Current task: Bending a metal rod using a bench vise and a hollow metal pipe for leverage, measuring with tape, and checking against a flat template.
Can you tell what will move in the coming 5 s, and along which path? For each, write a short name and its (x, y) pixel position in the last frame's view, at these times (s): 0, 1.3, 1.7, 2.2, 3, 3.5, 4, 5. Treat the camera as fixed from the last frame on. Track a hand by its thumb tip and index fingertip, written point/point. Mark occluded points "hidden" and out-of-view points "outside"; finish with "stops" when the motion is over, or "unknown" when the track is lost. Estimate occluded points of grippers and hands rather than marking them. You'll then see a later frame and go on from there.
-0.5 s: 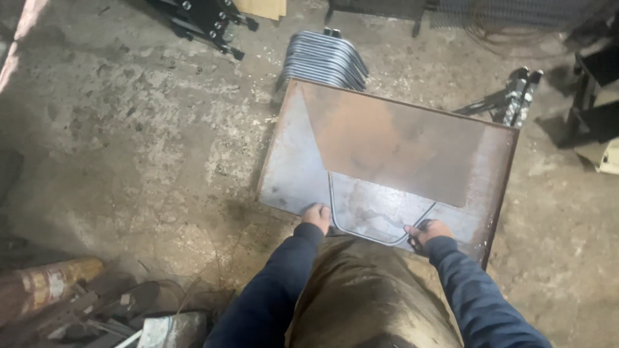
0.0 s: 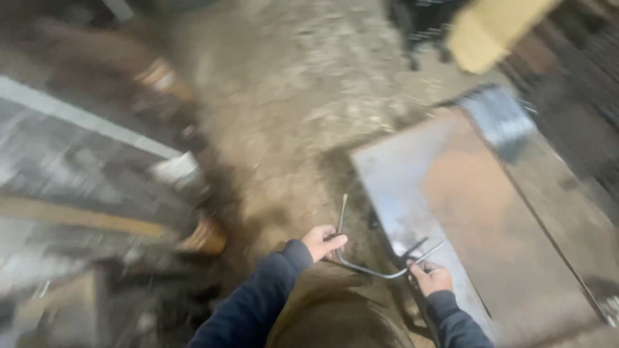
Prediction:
U-shaped bent metal rod: (371, 273) outside outside outside (115, 342) (123, 331) (107, 340) (126, 308)
steel bench vise handle: hidden outside outside outside (219, 334) outside stops
left hand: (344, 236)/(343, 240) outside outside outside outside outside outside outside
right hand: (410, 262)/(412, 275) (159, 281)/(166, 287) outside (231, 343)/(225, 338) outside/(255, 343) (180, 333)/(182, 326) outside/(3, 290) outside/(16, 267)

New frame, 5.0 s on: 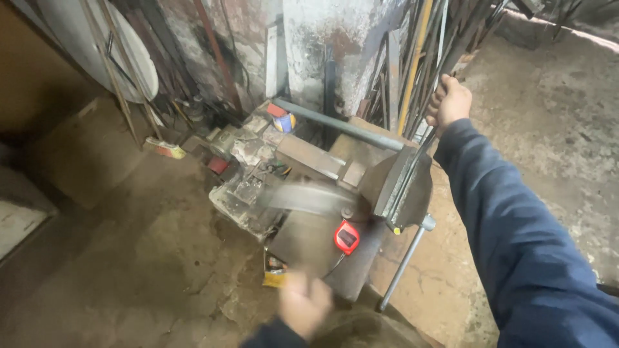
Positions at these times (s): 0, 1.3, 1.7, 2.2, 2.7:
U-shaped bent metal rod: (409, 181) (394, 188) (372, 197) (403, 205) (414, 323)
hammer with wooden handle: (305, 242) (327, 265) (327, 265) (327, 265) hidden
steel bench vise handle: (403, 264) (402, 250) (437, 202) (417, 242) hidden
left hand: (306, 273)/(300, 273) (380, 254)/(378, 234) (339, 234)/(347, 232) (379, 285)/(384, 261) (447, 273)/(459, 271)
right hand: (448, 75)/(450, 97) (375, 260)/(392, 246) (473, 182)/(433, 180) (416, 286)/(419, 273) outside

